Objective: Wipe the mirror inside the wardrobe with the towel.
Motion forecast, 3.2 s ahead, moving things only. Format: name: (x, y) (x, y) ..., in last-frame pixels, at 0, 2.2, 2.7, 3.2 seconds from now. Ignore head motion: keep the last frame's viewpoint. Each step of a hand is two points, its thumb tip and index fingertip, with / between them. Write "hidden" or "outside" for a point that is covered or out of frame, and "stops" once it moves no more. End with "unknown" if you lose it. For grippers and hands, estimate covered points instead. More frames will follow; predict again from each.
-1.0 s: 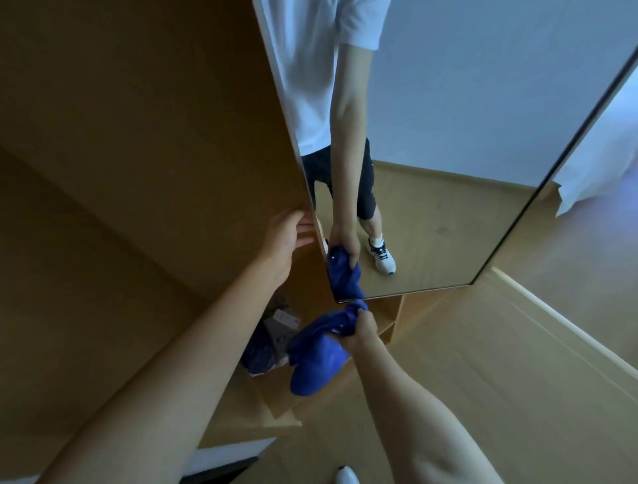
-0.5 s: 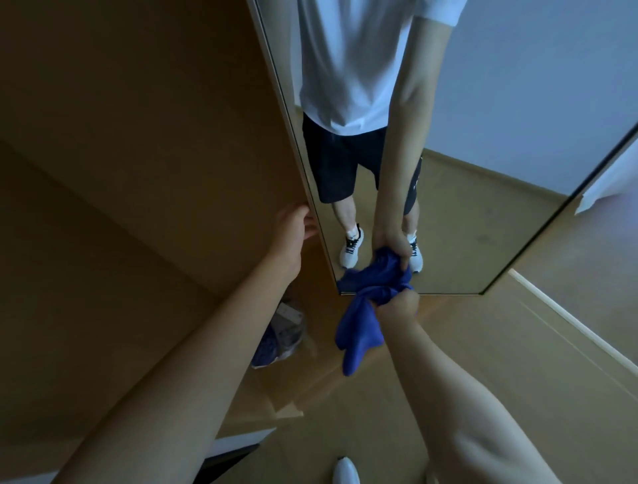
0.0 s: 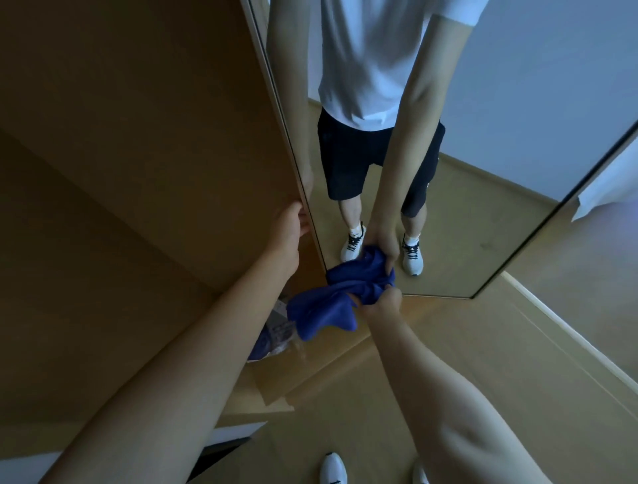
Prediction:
blue towel: (329, 305) hidden (532, 269) (563, 194)
full-length framed mirror: (419, 140) hidden (396, 36) (384, 9)

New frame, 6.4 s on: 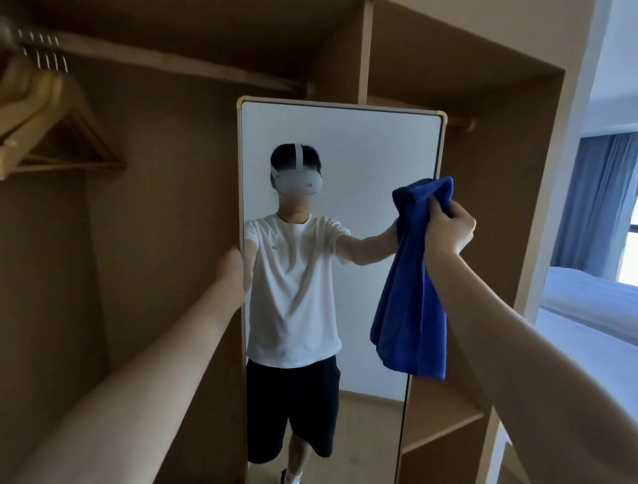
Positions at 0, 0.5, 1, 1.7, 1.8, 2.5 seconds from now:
blue towel: (417, 284) (423, 242) (423, 210) (418, 214) (418, 214) (389, 150)
right hand: (437, 201)/(426, 213) (441, 157)/(437, 170) (437, 122)/(430, 112) (437, 123)/(425, 119) (428, 120)/(420, 107) (316, 89)/(310, 86)

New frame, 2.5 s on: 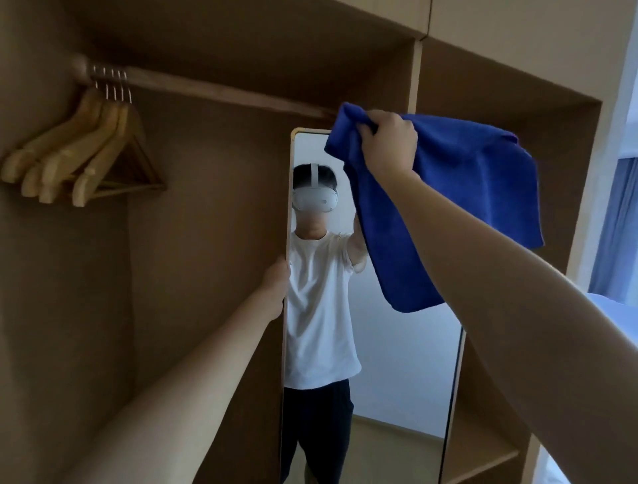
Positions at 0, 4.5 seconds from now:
blue towel: (439, 180) (305, 426)
full-length framed mirror: (371, 304) (392, 336)
left hand: (288, 256)/(298, 267) (271, 369)/(277, 368)
right hand: (368, 121)/(360, 118) (272, 412)/(278, 411)

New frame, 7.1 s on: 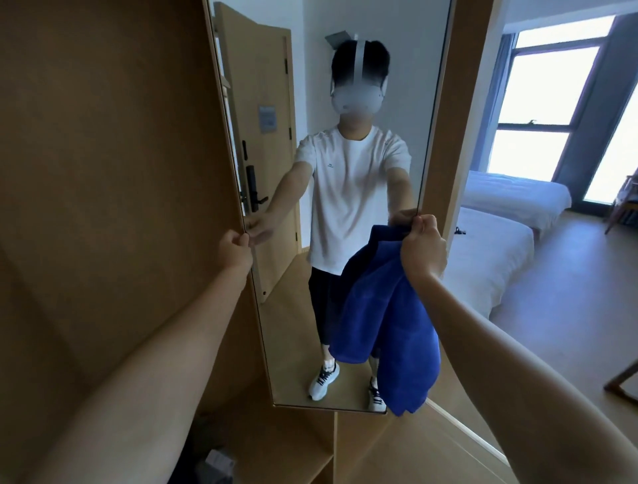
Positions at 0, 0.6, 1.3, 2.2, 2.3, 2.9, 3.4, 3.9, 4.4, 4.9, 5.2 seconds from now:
blue towel: (393, 324) (395, 303) (392, 296) (408, 252) (403, 260) (394, 291) (392, 290) (285, 291) (270, 306) (269, 319) (267, 327)
full-length framed mirror: (331, 195) (323, 188) (323, 192) (321, 193) (319, 193) (317, 194) (319, 196) (330, 198) (336, 209) (337, 214) (336, 214)
left hand: (244, 234)/(247, 242) (237, 244)/(242, 252) (239, 253)/(240, 253) (244, 247)/(240, 255) (241, 249)/(238, 257) (249, 255)/(242, 259) (254, 275)/(251, 270) (254, 276)/(264, 279) (248, 296)/(255, 284) (241, 296)/(250, 286) (240, 288)/(250, 284)
right hand: (425, 221)/(417, 227) (412, 207)/(401, 216) (397, 203)/(406, 216) (416, 181)/(422, 174) (408, 195)/(412, 192) (399, 231)/(403, 228) (389, 243)/(389, 234) (283, 248)/(276, 230) (266, 264)/(255, 244) (253, 273)/(241, 252) (264, 312)/(257, 275)

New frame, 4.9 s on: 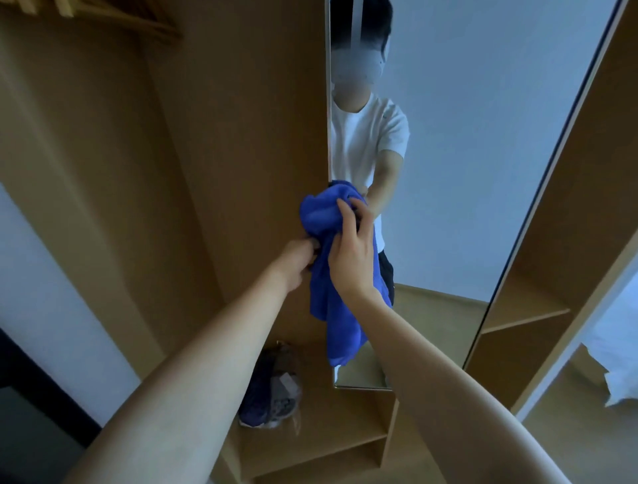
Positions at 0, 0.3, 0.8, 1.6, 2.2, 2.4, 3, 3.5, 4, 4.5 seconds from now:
blue towel: (334, 274) (335, 283) (356, 299) (358, 324) (342, 329) (346, 343) (344, 344) (346, 346) (350, 363) (344, 376)
full-length framed mirror: (444, 185) (442, 185) (444, 191) (437, 215) (440, 222) (432, 238) (427, 249) (425, 253) (416, 274) (416, 279)
left hand: (319, 247)/(329, 240) (320, 240)/(331, 238) (317, 263)/(333, 233) (325, 237)/(336, 232) (327, 265)/(338, 255) (328, 272)/(334, 263) (330, 284)/(340, 277) (328, 289)/(339, 283) (328, 308)/(337, 297) (328, 327)/(336, 314)
right hand: (329, 226)/(324, 204) (337, 269)/(337, 231) (347, 289)/(333, 261) (341, 326)/(332, 291) (337, 320)/(329, 292) (336, 339)/(332, 311) (334, 339)/(330, 310) (336, 342)/(330, 311) (337, 364)/(331, 335) (334, 373)/(329, 348)

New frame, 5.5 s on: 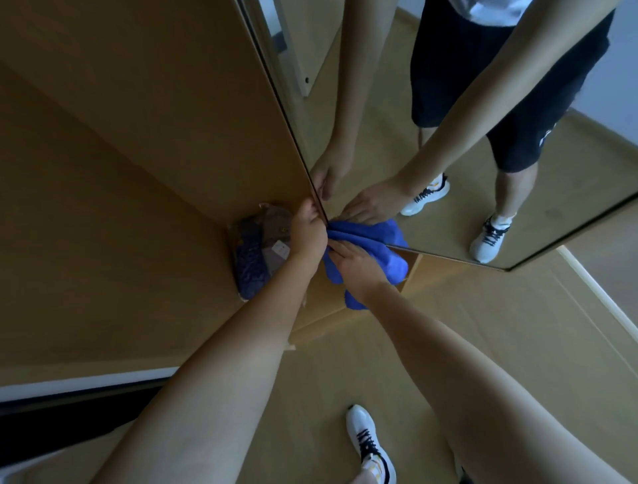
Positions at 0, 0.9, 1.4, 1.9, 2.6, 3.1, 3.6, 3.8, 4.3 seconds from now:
blue towel: (364, 264) (380, 277) (407, 286) (423, 288) (491, 305) (517, 302) (556, 298) (519, 297) (509, 274)
full-length framed mirror: (449, 120) (440, 124) (428, 125) (427, 118) (401, 106) (385, 105) (386, 27) (386, 21) (398, 60)
left hand: (317, 224)/(326, 202) (324, 243)/(330, 217) (326, 239)/(322, 217) (331, 246)/(320, 224) (401, 264)/(397, 251) (430, 268)/(424, 255) (461, 259)/(439, 243) (467, 263)/(455, 252) (466, 271)/(468, 267)
right hand: (343, 270)/(330, 246) (385, 280)/(380, 252) (396, 281)/(395, 251) (407, 277)/(398, 251) (486, 277)/(472, 262) (518, 268)/(506, 262) (596, 253)/(582, 242) (580, 264)/(570, 259) (537, 259)/(533, 252)

